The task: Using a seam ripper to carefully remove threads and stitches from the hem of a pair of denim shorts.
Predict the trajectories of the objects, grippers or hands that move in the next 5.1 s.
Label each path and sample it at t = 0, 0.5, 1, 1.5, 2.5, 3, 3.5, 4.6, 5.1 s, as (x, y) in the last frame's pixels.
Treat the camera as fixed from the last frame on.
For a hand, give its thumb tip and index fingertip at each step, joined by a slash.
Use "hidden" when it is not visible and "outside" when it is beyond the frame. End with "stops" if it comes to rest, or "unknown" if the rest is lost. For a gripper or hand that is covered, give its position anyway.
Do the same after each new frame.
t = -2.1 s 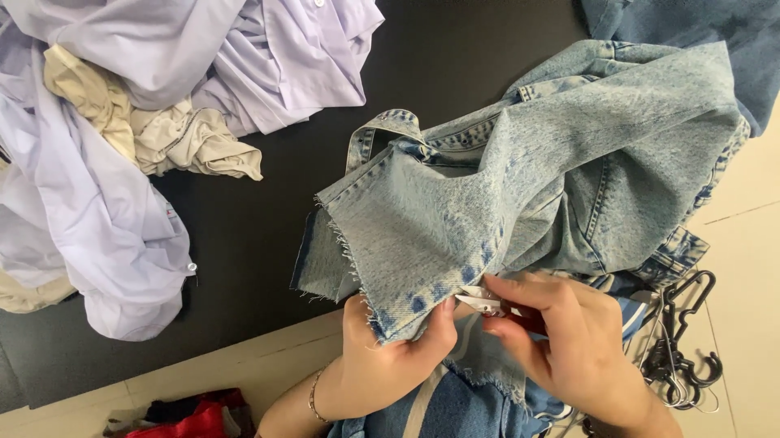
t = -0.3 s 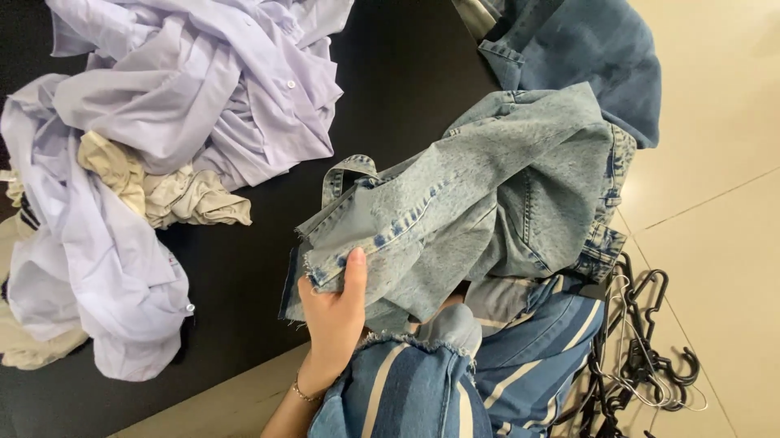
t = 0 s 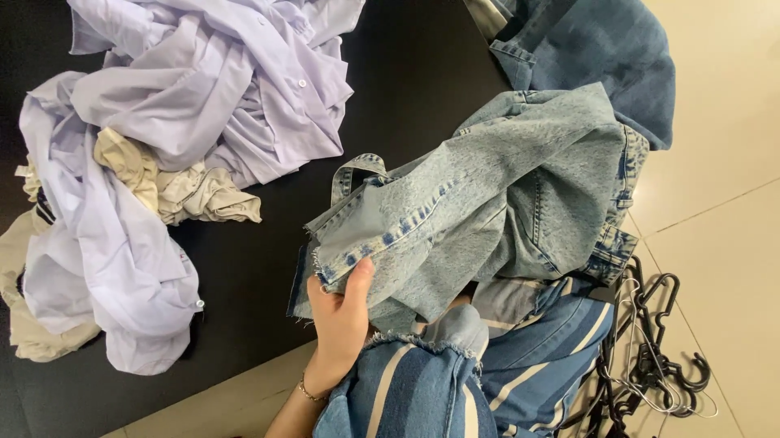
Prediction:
light-wash denim shorts: (478, 204) (467, 200) (460, 186) (454, 185) (460, 186) (460, 184) (455, 180) (470, 189) (473, 191)
red-handled thread snips: hidden (516, 348) (426, 278) (424, 275) (422, 273) (450, 289) (478, 257) hidden (528, 253)
left hand: (367, 264)/(341, 278) (393, 267)/(392, 266) (365, 284)/(394, 272) (404, 282)/(399, 270) (403, 286)/(396, 272) (406, 283)/(397, 272) (406, 273)/(398, 274) (334, 282)/(349, 264) (368, 289)/(373, 283)

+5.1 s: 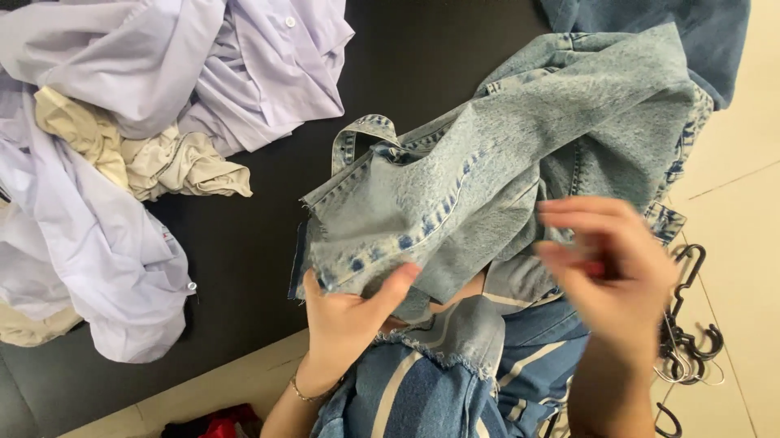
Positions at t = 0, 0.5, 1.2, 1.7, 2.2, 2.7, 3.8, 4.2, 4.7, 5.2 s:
light-wash denim shorts: (506, 170) (477, 169) (512, 161) (515, 158) (519, 158) (517, 158) (512, 152) (511, 153) stops
red-handled thread snips: (587, 265) (431, 313) (591, 210) (571, 212) (572, 213) (569, 212) (539, 223) (540, 216) (506, 281) (560, 242)
left hand: (379, 286)/(386, 282) (390, 336)/(421, 296) (447, 221)/(446, 202) (444, 186)/(414, 223) (438, 183)/(394, 219) (433, 183)/(387, 217) (448, 225)/(437, 236) (430, 236)/(425, 245) (435, 223)/(428, 235) (458, 231)/(438, 238)
right hand: (544, 243)/(556, 230) (411, 335)/(394, 259) (544, 218)/(547, 208) (521, 208)/(544, 225) (520, 204)/(525, 218) (514, 207)/(526, 225) (488, 197)/(505, 239) (486, 191)/(502, 232) (462, 237)/(463, 223) (517, 213)/(508, 188)

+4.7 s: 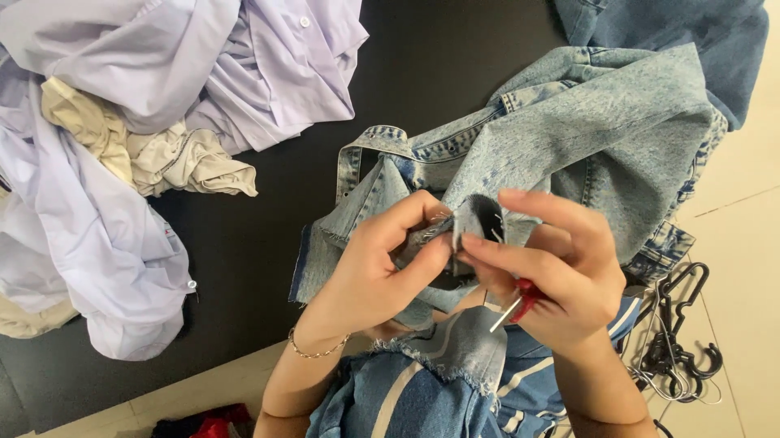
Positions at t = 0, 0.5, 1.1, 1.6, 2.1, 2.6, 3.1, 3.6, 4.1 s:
light-wash denim shorts: (530, 173) (527, 173) (522, 176) (536, 172) (539, 170) (543, 165) (545, 168) (535, 172) (529, 169)
red-handled thread snips: (520, 301) (579, 264) (661, 219) (541, 288) (560, 260) (583, 227) (615, 209) (640, 251) (660, 237)
left hand: (449, 236)/(441, 248) (472, 245)/(451, 252) (483, 252)/(458, 239) (487, 235)/(457, 264) (466, 228)/(454, 257) (472, 233)/(502, 235) (478, 254)/(476, 266) (507, 274)/(482, 222) (520, 242)/(477, 214)
right hand: (476, 252)/(478, 238) (536, 232)/(527, 205) (624, 191)/(593, 210) (480, 260)/(500, 250) (508, 267)/(511, 272) (532, 245)/(560, 262) (558, 215)/(562, 235) (594, 209)/(589, 218) (637, 215)/(633, 231)

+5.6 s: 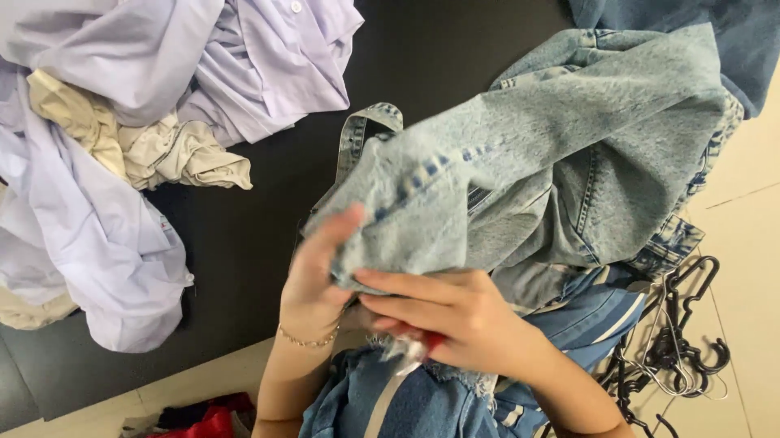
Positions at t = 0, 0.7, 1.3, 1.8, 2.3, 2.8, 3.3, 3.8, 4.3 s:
light-wash denim shorts: (524, 164) (515, 165) (520, 164) (521, 158) (527, 160) (524, 162) (498, 165) stops
red-handled thread snips: (417, 347) (522, 282) (548, 210) (664, 172) (639, 180) (470, 315) (477, 308) stops
left hand: (348, 290)/(345, 213) (369, 289)/(370, 233) (294, 266)/(297, 242) (280, 256)/(284, 228) (290, 231)/(293, 220) (422, 255)/(401, 218) (436, 277)/(424, 247) (450, 293)/(426, 317) (436, 289)/(425, 268)
right hand: (382, 322)/(366, 303) (476, 252)/(478, 252) (524, 184)/(516, 184) (648, 140)/(631, 139) (604, 159)/(588, 155) (479, 293)/(453, 336) (485, 281)/(445, 335) (490, 288)/(426, 322) (487, 288)/(422, 312)

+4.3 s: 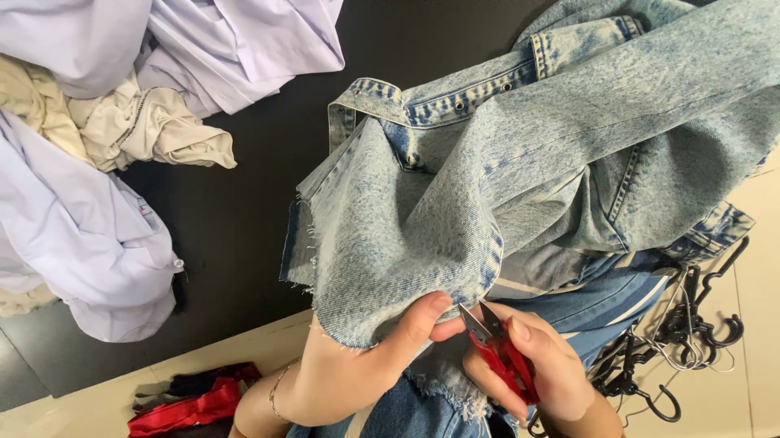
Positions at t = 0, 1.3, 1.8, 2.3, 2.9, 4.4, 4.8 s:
left hand: (449, 319)/(436, 293) (420, 314)/(427, 273) (464, 328)/(458, 337) (441, 341)/(421, 277) (452, 341)/(441, 314) (416, 328)/(439, 308) (361, 297)/(437, 306)
right hand: (510, 321)/(430, 336) (515, 334)/(441, 342) (520, 336)/(468, 367) (516, 336)/(428, 345) (512, 333)/(466, 376) (527, 329)/(483, 378) (524, 326)/(484, 377)

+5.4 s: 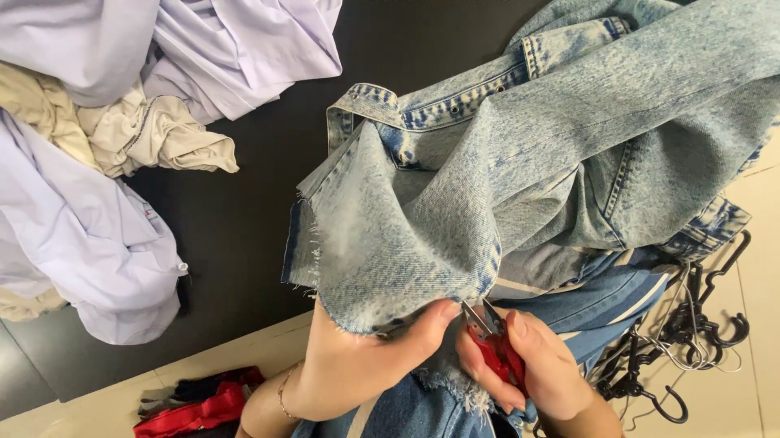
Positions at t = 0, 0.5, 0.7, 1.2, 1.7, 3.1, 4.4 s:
red-handled thread snips: (494, 339) (491, 339) (491, 340) (495, 343) (506, 343) (715, 309) (528, 341)
left hand: (454, 311)/(417, 263) (452, 311)/(426, 275) (456, 303)/(443, 289) (464, 310)/(461, 334) (458, 321)/(443, 297) (451, 313)/(455, 287) (468, 334)/(454, 293)
right hand: (512, 315)/(474, 370) (512, 317)/(469, 370) (513, 318)/(468, 369) (518, 324)/(469, 366) (523, 328)/(484, 367) (668, 273)/(623, 284) (512, 353)/(528, 307)

